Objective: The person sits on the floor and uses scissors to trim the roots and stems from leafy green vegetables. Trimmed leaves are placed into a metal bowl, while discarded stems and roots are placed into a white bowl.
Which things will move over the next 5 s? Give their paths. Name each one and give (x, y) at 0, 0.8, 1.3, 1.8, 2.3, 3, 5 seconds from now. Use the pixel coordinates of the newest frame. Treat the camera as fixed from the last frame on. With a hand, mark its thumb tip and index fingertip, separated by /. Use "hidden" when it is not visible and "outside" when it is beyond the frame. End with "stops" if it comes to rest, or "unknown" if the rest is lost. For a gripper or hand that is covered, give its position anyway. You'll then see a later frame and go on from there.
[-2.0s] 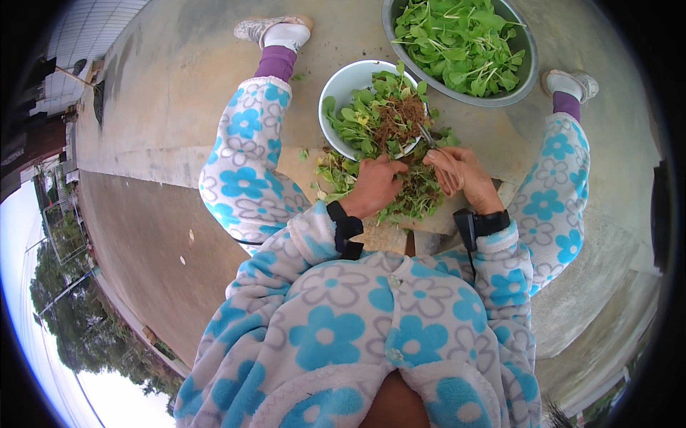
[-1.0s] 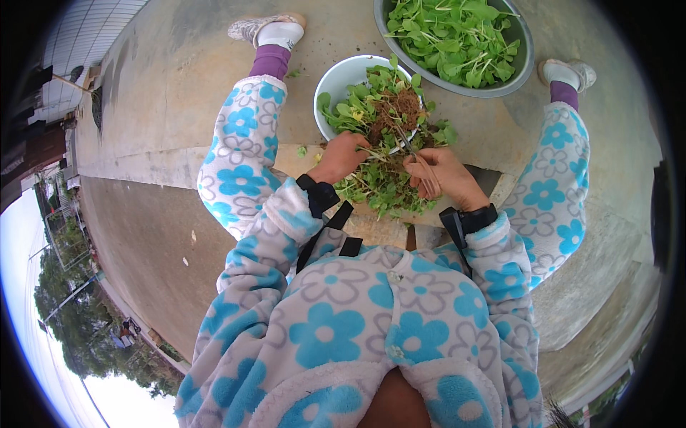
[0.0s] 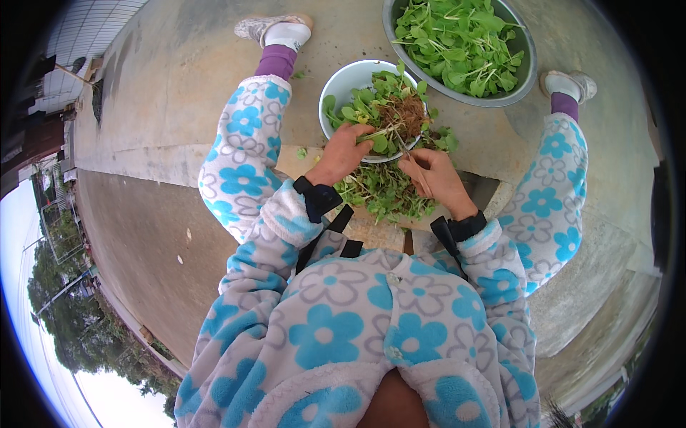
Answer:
scissors: (409, 158) (414, 158) (420, 164) (427, 159) (439, 149) (417, 156) (441, 138)
leafy green sprig: (378, 137) (389, 136) (389, 147) (377, 107) hidden hidden hidden
leafy green sprig: hidden hidden hidden hidden hidden (389, 123) (405, 156)
left hand: (369, 141)/(369, 129) (386, 136)/(381, 133) (389, 146)/(385, 149) (383, 88)/(389, 96) (375, 103)/(373, 101) (384, 128)/(379, 121) (398, 168)/(400, 163)
right hand: (400, 158)/(409, 170) (404, 161)/(410, 171) (409, 167)/(423, 185) (418, 160)/(430, 181) (430, 147)/(434, 167) (407, 152)/(421, 175) (427, 148)/(427, 136)

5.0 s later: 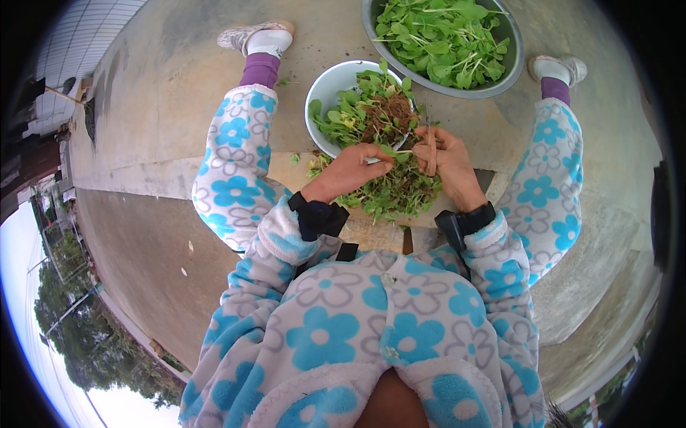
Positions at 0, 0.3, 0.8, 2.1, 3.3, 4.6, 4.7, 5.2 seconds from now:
scissors: (430, 134) (482, 76) (460, 101) (372, 174) (390, 152) (481, 50) (485, 53) (487, 124)
leafy green sprig: (394, 155) (458, 76) hidden hidden hidden hidden hidden hidden
leafy green sprig: hidden hidden hidden (355, 178) (383, 179) (468, 48) (471, 49) hidden
left hand: (388, 168)/(390, 162) (345, 140)/(347, 135) (340, 130)/(337, 129) (353, 169)/(349, 171) (385, 191)/(384, 188) (336, 145)/(339, 144) (336, 144)/(340, 143) (334, 140)/(340, 138)
right hand: (416, 145)/(416, 133) (462, 82)/(467, 69) (446, 112)/(447, 98) (368, 175)/(372, 188) (382, 167)/(385, 150) (469, 39)/(468, 47) (474, 41)/(473, 50) (484, 124)/(481, 128)

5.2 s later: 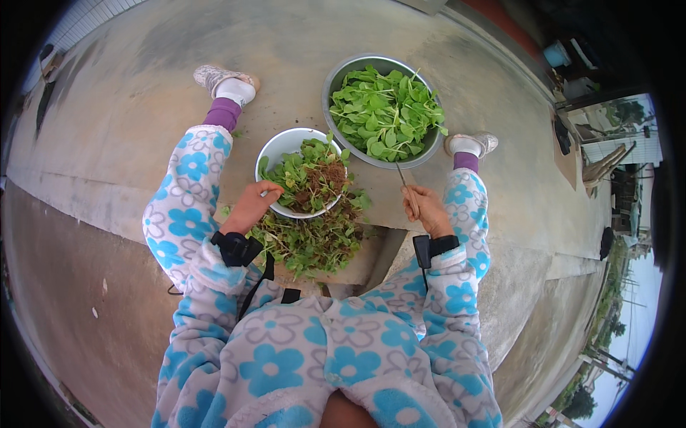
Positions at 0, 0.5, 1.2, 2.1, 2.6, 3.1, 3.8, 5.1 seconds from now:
scissors: (406, 188) (413, 248) (419, 294) (502, 263) (487, 273) (466, 276) (433, 242) (426, 200)
left hand: (278, 193)/(282, 193) (277, 184)/(280, 185) (286, 181)/(289, 180) (291, 176)/(293, 175) (295, 180)/(298, 178) (300, 183)/(302, 180) (297, 183)/(301, 180) (312, 164)/(311, 150)
right hand: (404, 188)/(401, 192) (412, 247)/(406, 252) (419, 298)/(411, 291) (499, 260)/(499, 262) (477, 278)/(491, 279) (462, 284)/(475, 278) (434, 248)/(445, 244) (427, 197)/(408, 201)

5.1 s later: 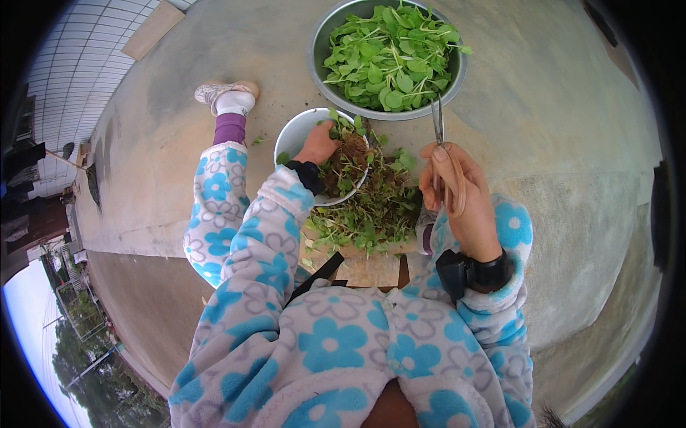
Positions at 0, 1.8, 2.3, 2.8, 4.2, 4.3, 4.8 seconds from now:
scissors: (442, 150) (383, 163) (371, 182) (353, 194) (350, 193) (350, 194) (369, 206)
bunch of greens with soil-covered roots: (346, 155) (326, 152) stops
leafy green sprig: hidden hidden hidden (329, 177) (330, 176) (331, 177) (340, 198)
left hand: (338, 139)/(334, 125) (326, 187)/(319, 176) (334, 169)/(331, 166) (317, 175)/(317, 172) (325, 180)/(322, 175) (326, 182)/(323, 177) (330, 199)/(330, 195)
right hand: (437, 147)/(422, 157) (370, 163)/(378, 178) (365, 184)/(365, 202) (343, 196)/(358, 211) (341, 202)/(353, 214) (340, 199)/(354, 213) (352, 210)/(368, 223)

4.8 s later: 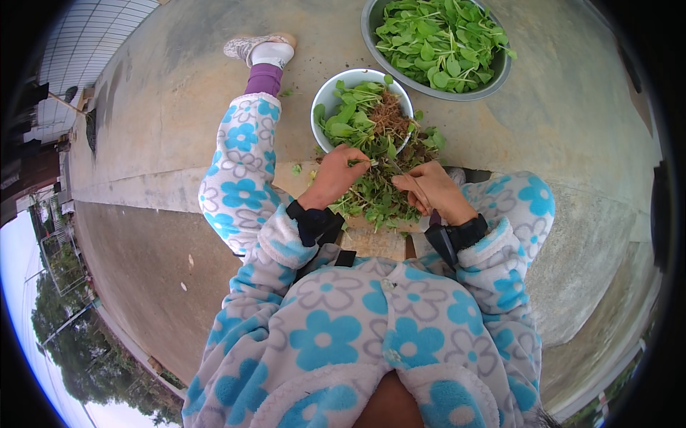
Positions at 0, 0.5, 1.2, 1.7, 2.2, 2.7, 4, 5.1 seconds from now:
scissors: (407, 177) (415, 164) (398, 161) (397, 165) (403, 166) (400, 145) (425, 159) (414, 164)
leafy green sprig: (373, 165) (391, 27) hidden hidden hidden hidden hidden hidden
leafy green sprig: hidden hidden (365, 136) (370, 149) (379, 161) (388, 168) hidden hidden
leafy green sprig: hidden hidden hidden hidden hidden hidden (373, 139) (392, 150)
left hand: (364, 163)/(363, 159) (386, 40)/(381, 36) (351, 142)/(348, 144) (362, 155)/(362, 159) (366, 163)/(364, 166) (381, 183)/(373, 186) (368, 134)/(358, 127) (381, 148)/(377, 143)
right hand: (392, 177)/(402, 194) (404, 162)/(410, 182) (391, 165)/(402, 185) (386, 170)/(398, 180) (393, 171)/(406, 180) (397, 163)/(402, 154) (421, 161)/(420, 173) (407, 166)/(411, 180)

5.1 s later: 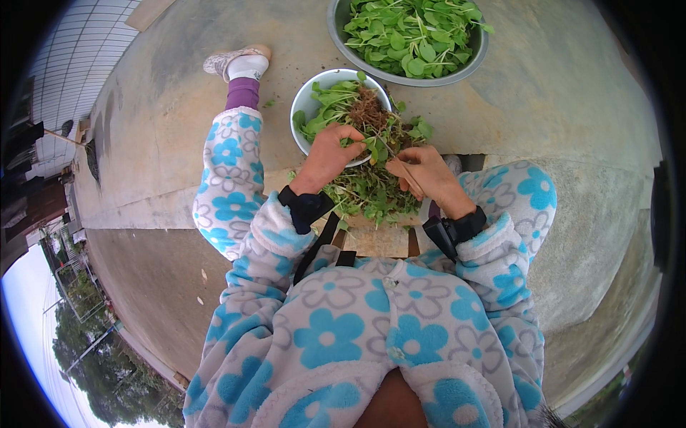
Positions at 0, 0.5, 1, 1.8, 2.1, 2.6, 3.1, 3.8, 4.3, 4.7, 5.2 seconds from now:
scissors: (396, 158) (408, 175) (412, 171) (406, 163) (390, 165) (372, 155) (375, 158) (388, 171) (429, 153) (420, 169) (406, 149)
leafy green sprig: (374, 147) (385, 152) (358, 83) hidden hidden hidden hidden hidden hidden hidden hidden
leafy green sprig: hidden hidden hidden hidden (343, 141) (351, 145) (355, 149) (372, 156) (408, 178) (367, 123) hidden
left hand: (362, 147)/(358, 142) (377, 159)/(371, 153) (360, 86)/(354, 83) (346, 141)/(341, 139) (339, 135)/(340, 136) (344, 143)/(344, 144) (346, 142)/(352, 145) (358, 158)/(356, 159) (403, 175)/(399, 178) (373, 119)/(366, 121) (354, 123)/(344, 119)
right hand: (388, 162)/(395, 175) (397, 177)/(408, 190) (407, 169)/(427, 189) (399, 166)/(415, 183) (382, 170)/(397, 186) (368, 165)/(380, 167) (369, 168)/(384, 178) (385, 175)/(397, 183) (421, 161)/(421, 162) (423, 180)/(428, 180) (410, 159)/(414, 159)

